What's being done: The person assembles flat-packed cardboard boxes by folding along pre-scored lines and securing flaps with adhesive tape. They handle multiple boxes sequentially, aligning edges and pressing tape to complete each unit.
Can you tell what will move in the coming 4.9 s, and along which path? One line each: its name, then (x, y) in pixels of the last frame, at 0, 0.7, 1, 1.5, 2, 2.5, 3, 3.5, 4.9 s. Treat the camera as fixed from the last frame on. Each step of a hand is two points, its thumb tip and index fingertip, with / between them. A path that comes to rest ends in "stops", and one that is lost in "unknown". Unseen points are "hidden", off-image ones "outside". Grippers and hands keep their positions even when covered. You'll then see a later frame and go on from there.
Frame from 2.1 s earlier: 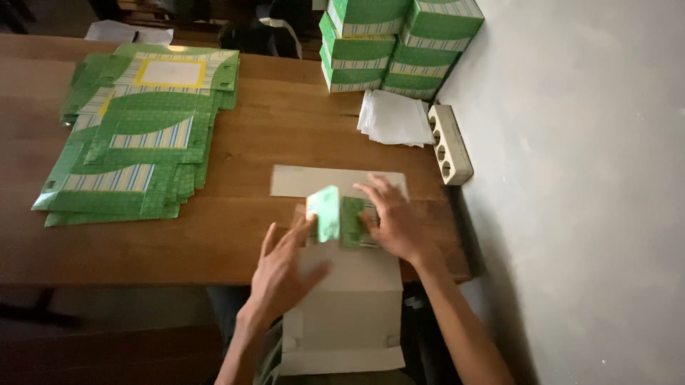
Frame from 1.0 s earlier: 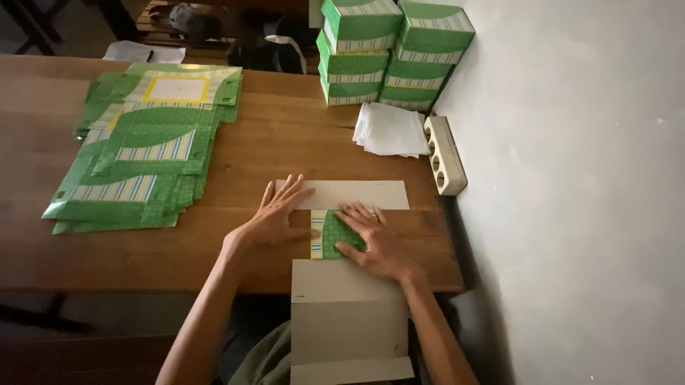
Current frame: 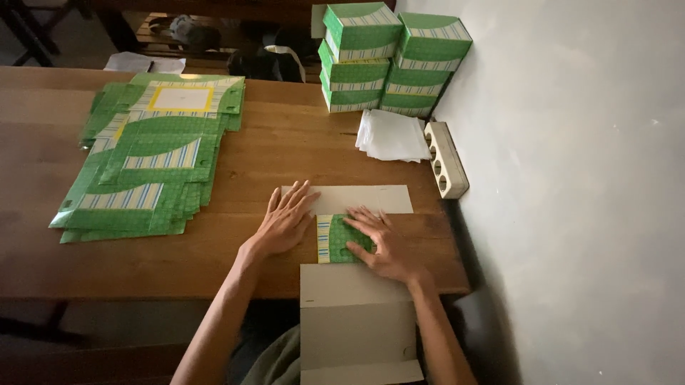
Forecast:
green patterned cardboard box blank: (354, 277) (354, 278) (355, 278) (354, 277) (354, 277) (355, 277) (354, 277) (355, 278) (333, 257)
left hand: (311, 219)/(320, 197) (325, 264)/(322, 201) (326, 261)/(323, 200) (319, 230)/(316, 192) (322, 236)/(315, 193) (327, 263)/(321, 198) (318, 221)/(329, 209) (327, 255)/(329, 214) (276, 167)/(285, 207)
right hand: (343, 243)/(340, 217) (345, 242)/(340, 219) (344, 243)/(340, 220) (344, 243)/(340, 220) (345, 244)/(342, 220) (345, 243)/(340, 220) (346, 241)/(342, 219) (350, 238)/(349, 212) (387, 214)/(387, 211)

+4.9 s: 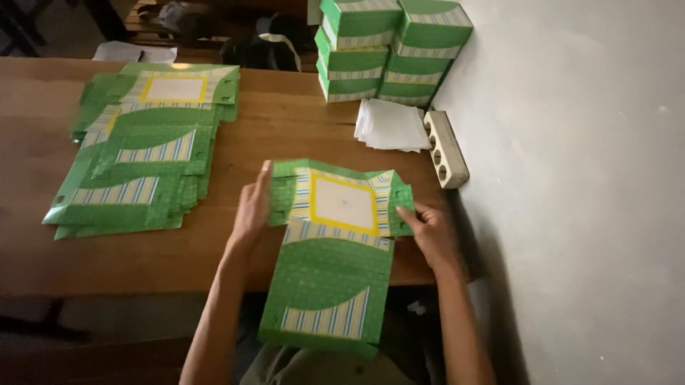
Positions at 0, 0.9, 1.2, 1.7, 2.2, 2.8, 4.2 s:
green patterned cardboard box blank: (334, 250) (334, 254) (333, 254) (334, 255) (338, 263) stops
left hand: (274, 161)/(284, 200) (286, 173)/(299, 192) (318, 209)/(316, 205) (330, 226)/(328, 198) (344, 239)/(339, 208) stops
right hand: (387, 206)/(387, 204) (388, 208)/(383, 205) (375, 229)/(369, 214) (366, 240)/(361, 226) (367, 240)/(361, 229) (364, 223)/(363, 197) (360, 210)/(364, 187)

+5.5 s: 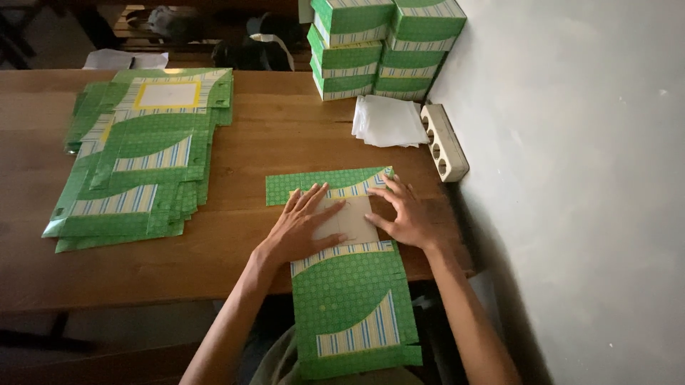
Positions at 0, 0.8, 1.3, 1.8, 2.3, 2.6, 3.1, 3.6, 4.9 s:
left hand: (343, 242)/(343, 206) (343, 242)/(343, 206) (314, 222)/(310, 191) (306, 217)/(307, 193) (320, 251)/(308, 192) (311, 237)/(306, 191) (305, 203)/(300, 186) (318, 249)/(309, 192) (309, 222)/(307, 185)
right hand: (364, 217)/(365, 190) (367, 210)/(367, 188) (362, 234)/(348, 200) (324, 250)/(319, 227) stops

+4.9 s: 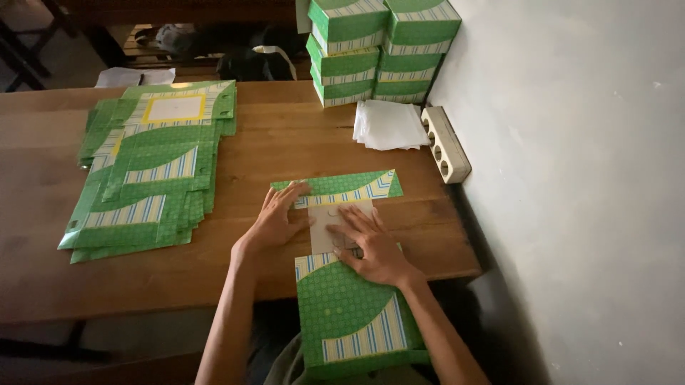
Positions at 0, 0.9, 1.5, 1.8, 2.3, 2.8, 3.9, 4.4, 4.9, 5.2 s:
green patterned cardboard box blank: (348, 266) (346, 266) (349, 262) (355, 262) (365, 261) (341, 122) (343, 242) (342, 240) (325, 241) (338, 259)
left hand: (313, 225)/(310, 189) (336, 262)/(315, 193) (331, 257)/(312, 190) (334, 243)/(312, 194) (301, 259)/(307, 250) (224, 147)/(224, 174) (349, 242)/(351, 246) (306, 242)/(309, 245) (324, 276)/(332, 278) (366, 292)/(377, 291)
right hand: (330, 251)/(325, 228) (351, 236)/(343, 209) (353, 246)/(359, 207) (374, 237)/(365, 211) (409, 212)/(422, 194) (444, 101)/(457, 73) (363, 227)/(343, 208) (422, 221)/(401, 227) (469, 263)/(457, 263) (443, 275)/(452, 318)

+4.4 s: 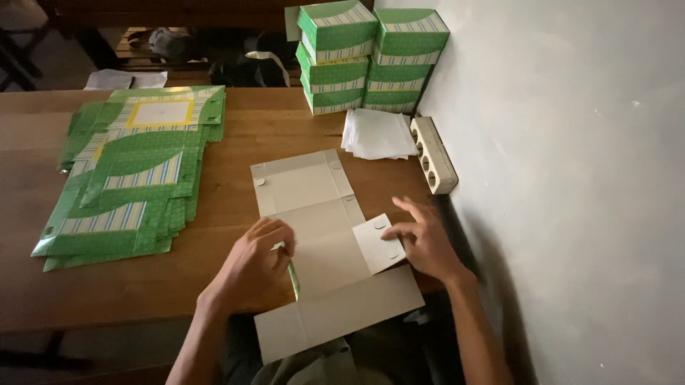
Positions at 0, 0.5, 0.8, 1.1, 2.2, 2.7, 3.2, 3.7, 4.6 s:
green patterned cardboard box blank: (323, 251) (304, 253) (317, 271) (317, 270) (297, 262) stops
left hand: (286, 253)/(288, 256) (302, 288)/(310, 291) (345, 306)/(356, 305) (363, 336)/(366, 315) (340, 258)/(352, 236) (360, 274)/(353, 229) (363, 274)/(353, 230) stops
right hand: (405, 232)/(384, 238) (451, 277)/(439, 276) (425, 289)/(433, 333) (421, 284)/(419, 295) (349, 291)/(342, 264) (378, 278)/(386, 245) (380, 277)/(397, 233) (377, 284)/(392, 238) (363, 216)/(376, 185)

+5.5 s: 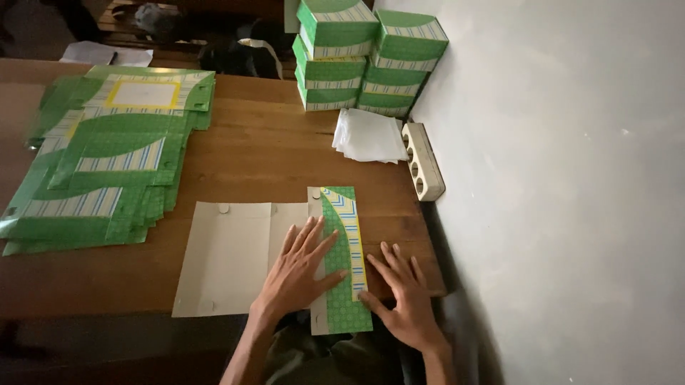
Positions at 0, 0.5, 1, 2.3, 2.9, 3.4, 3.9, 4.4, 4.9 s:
green patterned cardboard box blank: (277, 260) (275, 260) (275, 259) (276, 261) (275, 261) (275, 261) (275, 260) (280, 261) (305, 257)
left hand: (346, 273)/(339, 230) (348, 273)/(339, 229) (345, 268)/(336, 226) (346, 274)/(336, 230) (346, 273)/(336, 231) (347, 273)/(335, 232) (340, 253)/(324, 222) (328, 254)/(317, 211) (287, 340)/(276, 270)
right hand: (359, 292)/(367, 253) (358, 264)/(363, 234) (352, 211)/(364, 197) (365, 230)/(386, 247) (397, 238)/(377, 225) (391, 238)/(379, 227) (371, 252)/(341, 252) (360, 250)/(336, 249) (410, 247)/(397, 237)

